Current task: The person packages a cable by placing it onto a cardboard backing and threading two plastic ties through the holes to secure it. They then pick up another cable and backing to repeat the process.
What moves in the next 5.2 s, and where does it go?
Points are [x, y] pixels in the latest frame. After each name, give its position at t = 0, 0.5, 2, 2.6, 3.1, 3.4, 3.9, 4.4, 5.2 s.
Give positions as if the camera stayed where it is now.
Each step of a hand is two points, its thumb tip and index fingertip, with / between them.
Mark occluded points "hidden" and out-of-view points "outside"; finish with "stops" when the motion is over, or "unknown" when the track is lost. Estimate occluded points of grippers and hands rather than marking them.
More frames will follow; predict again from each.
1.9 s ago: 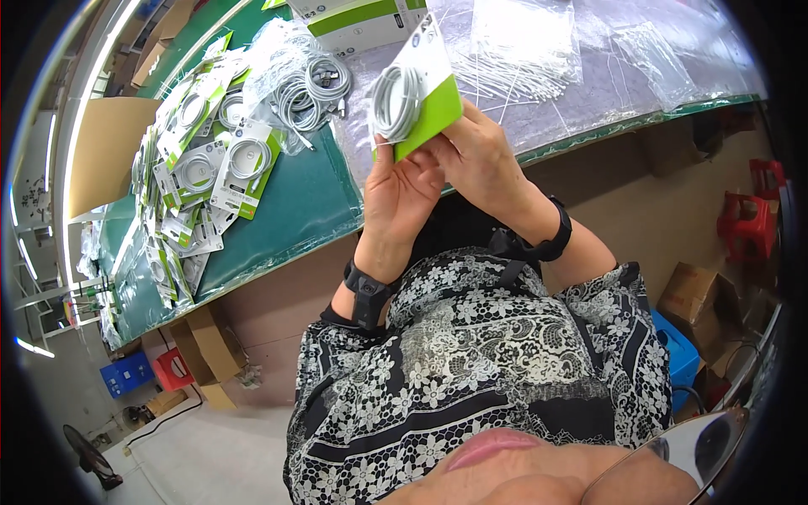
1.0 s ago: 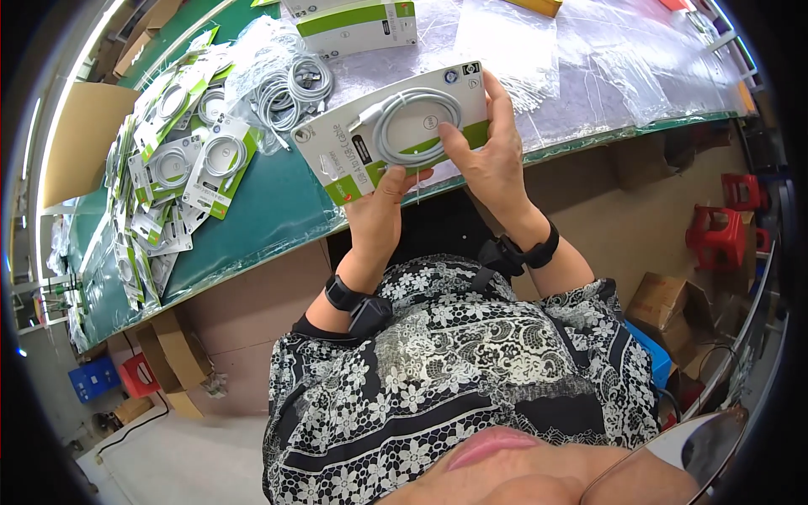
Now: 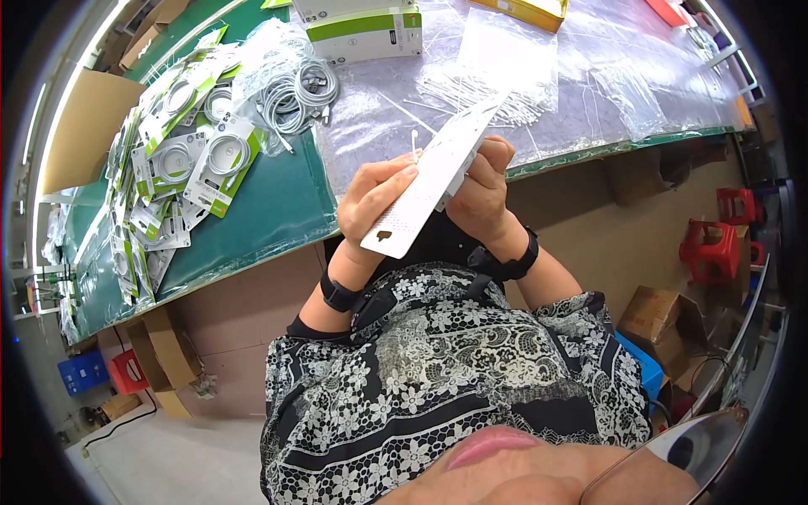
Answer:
green and white backing card with coiled cable: [432, 174] [467, 209] [413, 147] [424, 156] [458, 200] [465, 198] [427, 130] [487, 107] [543, 144]
white plastic tie: [414, 141] hidden [450, 193] hidden hidden hidden [419, 179] hidden hidden
left hand: [423, 193]/[416, 167] [442, 212]/[444, 191] [406, 175]/[394, 149] [406, 183]/[390, 161] [430, 202]/[429, 189] [426, 200]/[433, 195] [393, 159]/[406, 142] [453, 132]/[471, 127] [511, 157]/[526, 154]
right hand: [437, 181]/[431, 174] [473, 181]/[434, 171] [463, 179]/[468, 153] [455, 172]/[451, 160] [451, 187]/[453, 164] [457, 187]/[451, 171] [457, 155]/[458, 120] [500, 144]/[498, 133] [539, 168]/[549, 141]

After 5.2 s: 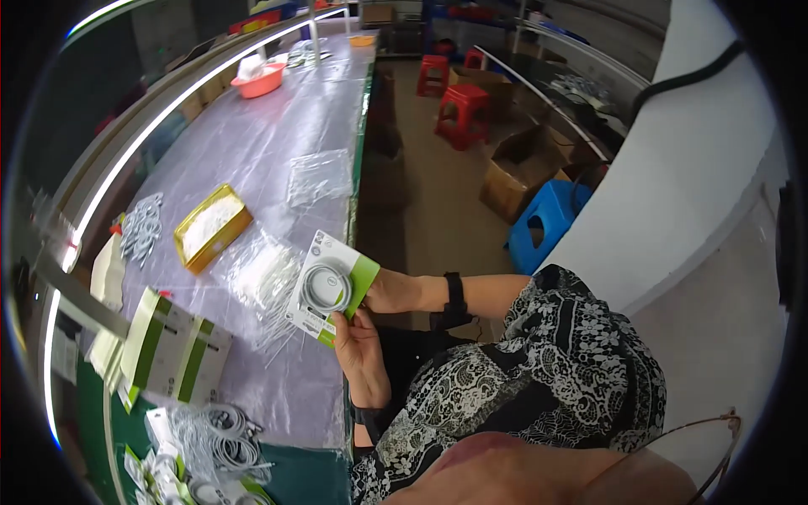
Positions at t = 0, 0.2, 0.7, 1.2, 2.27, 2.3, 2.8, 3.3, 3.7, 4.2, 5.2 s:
green and white backing card with coiled cable: [330, 287] [334, 273] [330, 271] [323, 290] [258, 351] [259, 352] [286, 353] [295, 347] [296, 350] [313, 351] [308, 361]
left hand: [332, 314]/[334, 300] [335, 300]/[336, 288] [327, 297]/[331, 294] [324, 323]/[322, 317] [286, 357]/[276, 345] [285, 359]/[276, 346] [295, 363]/[290, 356] [314, 353]/[298, 350] [311, 363]/[302, 356] [317, 370]/[310, 359] [306, 354]/[296, 343]
right hand: [345, 297]/[328, 283] [351, 283]/[339, 275] [352, 279]/[340, 276] [343, 277]/[331, 266] [284, 328]/[265, 303] [286, 329]/[266, 305] [326, 357]/[311, 352] [299, 353]/[287, 345] [281, 302]/[270, 295] [313, 346]/[295, 346] [314, 349]/[294, 347]

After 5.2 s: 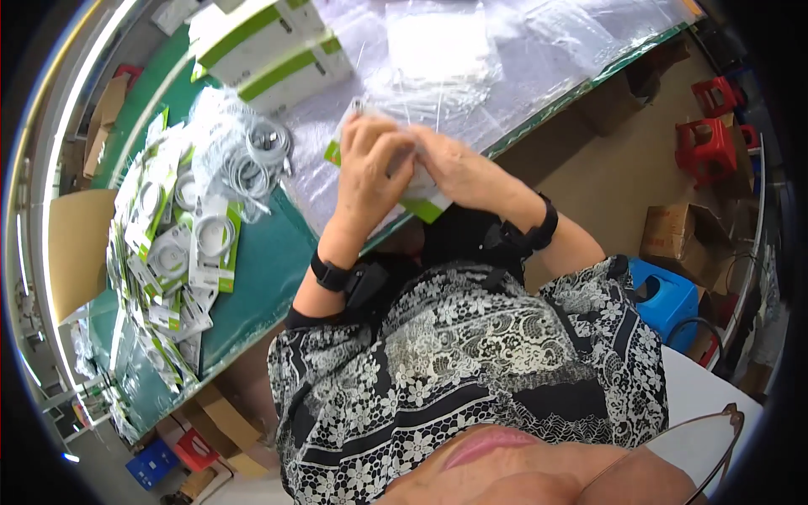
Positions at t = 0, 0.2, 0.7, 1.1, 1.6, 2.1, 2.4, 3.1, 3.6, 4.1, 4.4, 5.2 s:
green and white backing card with coiled cable: [401, 164] [404, 186] [408, 179] [415, 174] [418, 165] [410, 170] [409, 170] [406, 171] [409, 173] [394, 164] [397, 171] [404, 180]
left hand: [407, 156]/[408, 139] [409, 167]/[414, 156] [418, 155]/[417, 145] [413, 154]/[413, 143] [412, 146]/[405, 138] [407, 145]/[400, 140] [401, 145]/[396, 140] [398, 143]/[396, 139] [409, 148]/[403, 140] [404, 145]/[397, 139] [402, 148]/[394, 142] [397, 157]/[395, 151]
right hand: [418, 160]/[403, 140] [414, 175]/[397, 155] [419, 154]/[403, 138] [415, 149]/[408, 131] [421, 145]/[424, 131] [413, 141]/[414, 129] [411, 148]/[411, 135] [408, 146]/[411, 138] [416, 147]/[416, 141] [404, 146]/[411, 137] [406, 151]/[413, 143] [410, 156]/[415, 148]

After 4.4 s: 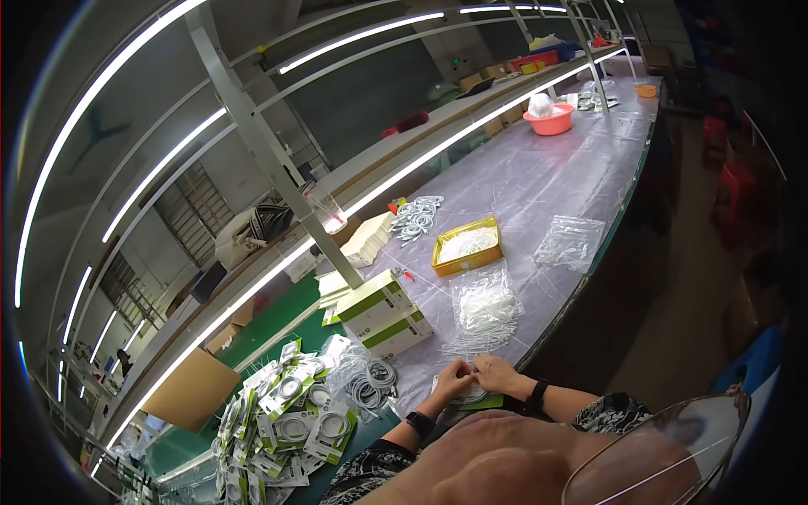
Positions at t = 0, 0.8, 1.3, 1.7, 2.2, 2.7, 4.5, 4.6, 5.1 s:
green and white backing card with coiled cable: [470, 391] [473, 396] [473, 394] [448, 334] [449, 358] [458, 365] [469, 376] [479, 380] [459, 370]
left hand: [473, 376]/[467, 373] [468, 382]/[466, 377] [461, 380]/[461, 365] [446, 380]/[435, 375] [460, 372]/[457, 362] [468, 380]/[462, 366] [460, 389]/[465, 380] [464, 390]/[471, 381] [450, 383]/[452, 375]
right hand: [473, 375]/[477, 369] [474, 378]/[478, 372] [478, 379]/[484, 373] [471, 329]/[476, 325] [461, 354]/[465, 331] [457, 367]/[453, 336] [493, 369]/[485, 374] [487, 373]/[479, 376] [494, 368]/[490, 360]

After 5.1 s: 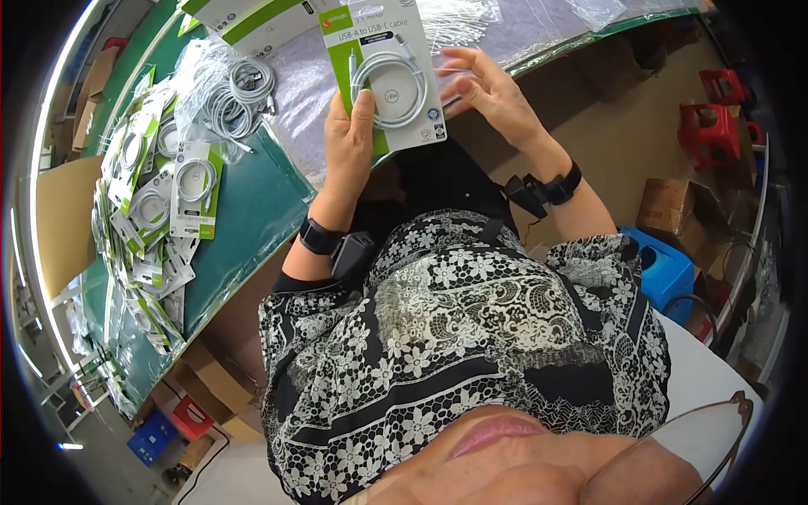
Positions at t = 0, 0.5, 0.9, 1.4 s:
green and white backing card with coiled cable: [384, 76] [403, 74] [424, 115] [305, 104]
left hand: [367, 96]/[369, 82] [402, 119]/[380, 93] [420, 134]/[409, 118] [331, 140]/[305, 119]
right hand: [451, 88]/[442, 71] [411, 104]/[408, 72] [403, 106]/[401, 84] [438, 61]/[450, 56]

